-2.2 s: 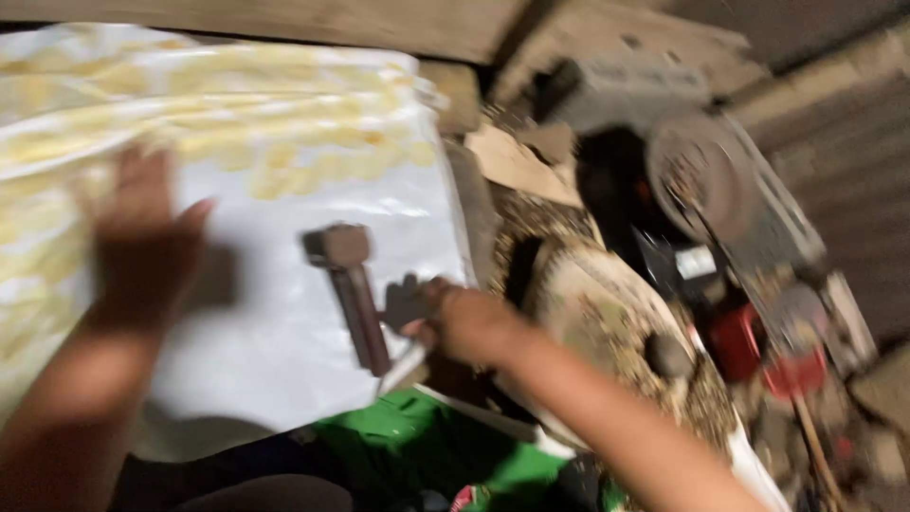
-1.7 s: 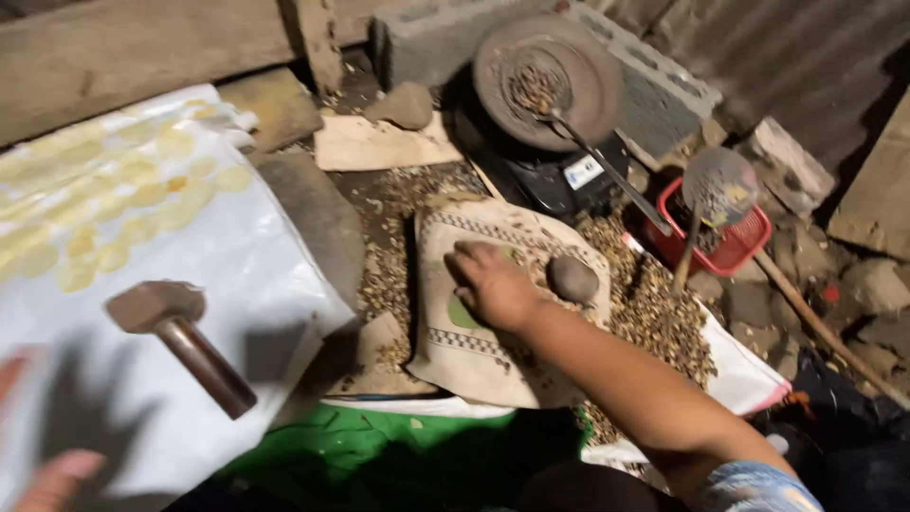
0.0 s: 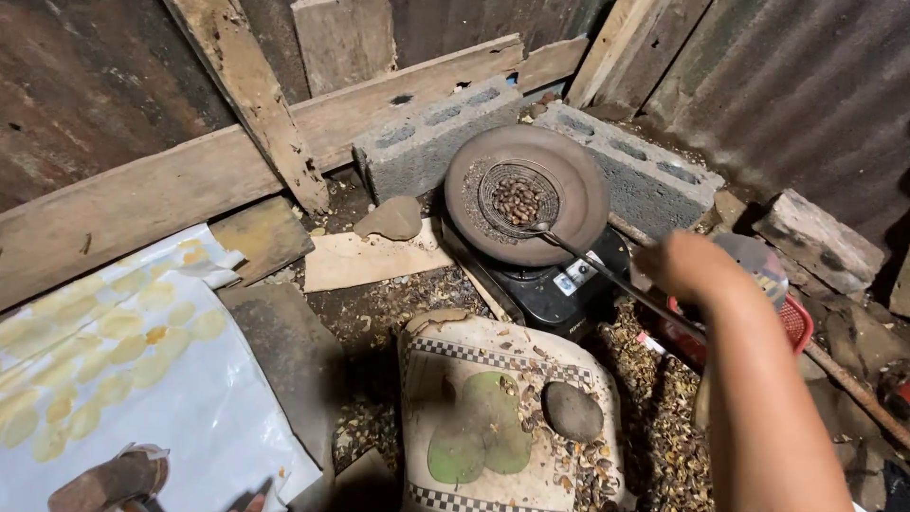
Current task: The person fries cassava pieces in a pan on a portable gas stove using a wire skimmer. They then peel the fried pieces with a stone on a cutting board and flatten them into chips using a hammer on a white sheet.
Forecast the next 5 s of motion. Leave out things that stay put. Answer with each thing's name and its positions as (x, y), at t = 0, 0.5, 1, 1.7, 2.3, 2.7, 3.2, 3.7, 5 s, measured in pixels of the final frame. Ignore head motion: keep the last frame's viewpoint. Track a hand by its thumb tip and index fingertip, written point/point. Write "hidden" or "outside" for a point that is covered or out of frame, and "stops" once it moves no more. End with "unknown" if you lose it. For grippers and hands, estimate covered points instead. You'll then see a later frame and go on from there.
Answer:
round grey stone: (572, 411) hidden hidden (559, 398) (562, 438) (508, 433) (529, 418) (502, 414) (497, 409)
right hand: (640, 276)/(654, 267) (503, 192)/(520, 181) (532, 177)/(533, 181) (551, 437)/(547, 378) (561, 462)/(566, 416) (507, 458)/(503, 420) (522, 434)/(529, 399) (502, 438)/(503, 395) (502, 436)/(498, 396)

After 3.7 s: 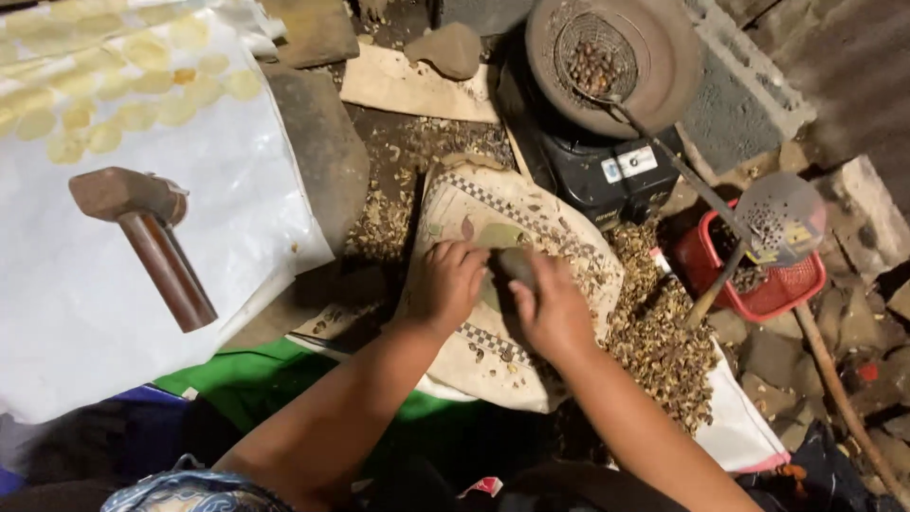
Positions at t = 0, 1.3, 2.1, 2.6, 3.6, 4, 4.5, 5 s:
round grey stone: (518, 267) (512, 264) (505, 257) (504, 260) (514, 239) (512, 245) (498, 255) (494, 266)
left hand: (484, 271)/(488, 253) (488, 269)/(488, 262) (473, 267)/(474, 258) (472, 268)/(476, 253) (472, 267)/(472, 261) (485, 274)/(483, 256) (469, 266)/(470, 261) (461, 277)/(459, 266)
right hand: (514, 285)/(526, 249) (512, 285)/(518, 251) (505, 280)/(514, 250) (503, 279)/(506, 241) (510, 244)/(528, 226) (510, 256)/(522, 221) (499, 276)/(507, 251) (497, 289)/(500, 250)

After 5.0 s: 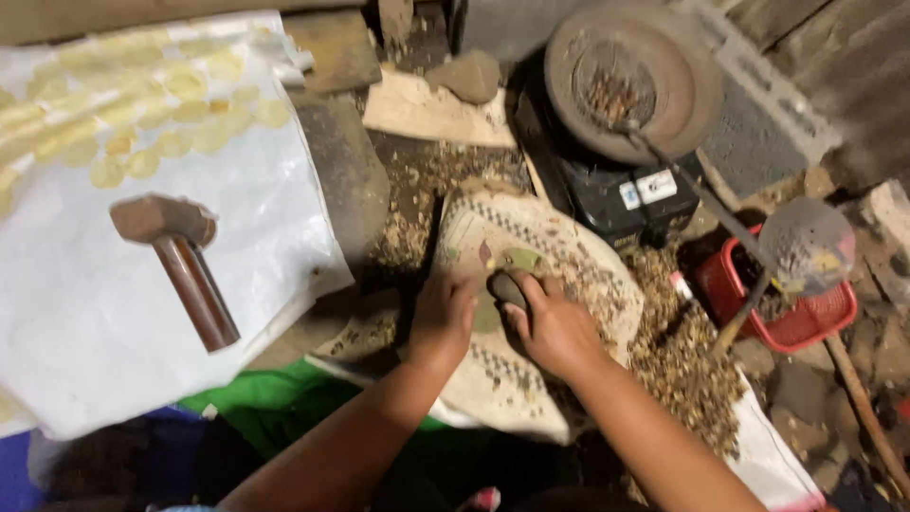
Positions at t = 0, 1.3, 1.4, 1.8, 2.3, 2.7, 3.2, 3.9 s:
round grey stone: (509, 290) (534, 287) (530, 284) (526, 285) (509, 281) (487, 275) (497, 276) (572, 285)
left hand: (476, 300)/(474, 288) (485, 296)/(495, 285) (479, 296)/(492, 287) (494, 297)/(500, 258) (472, 291)/(486, 280) (469, 281)/(470, 248) (480, 292)/(478, 246) (422, 352)/(401, 351)
right hand: (511, 313)/(515, 274) (529, 298)/(545, 275) (529, 297)/(543, 275) (531, 307)/(538, 270) (507, 299)/(520, 277) (491, 297)/(492, 259) (493, 299)/(502, 263) (581, 338)/(585, 307)

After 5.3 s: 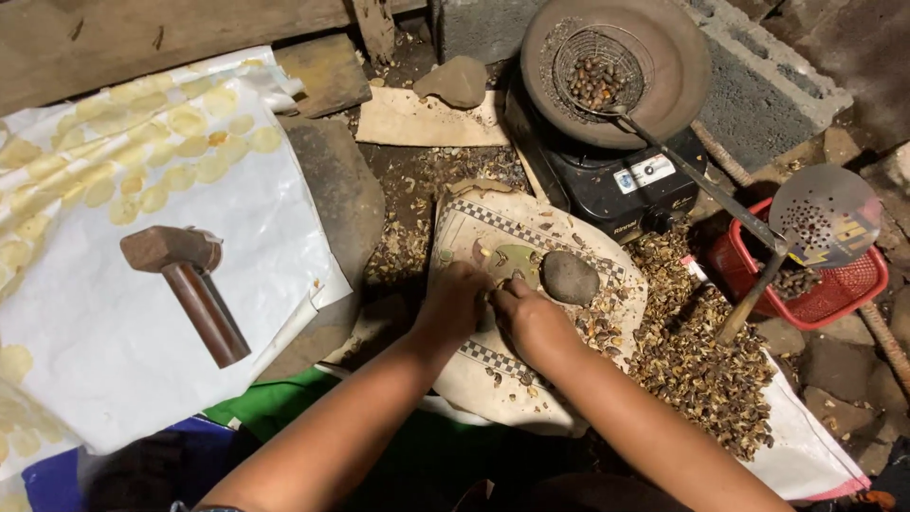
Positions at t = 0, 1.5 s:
handful of small roasted pieces: (493, 289) (468, 310)
left hand: (489, 302)/(490, 290) (470, 290)/(475, 287)
right hand: (501, 321)/(497, 304) (530, 306)/(524, 292)

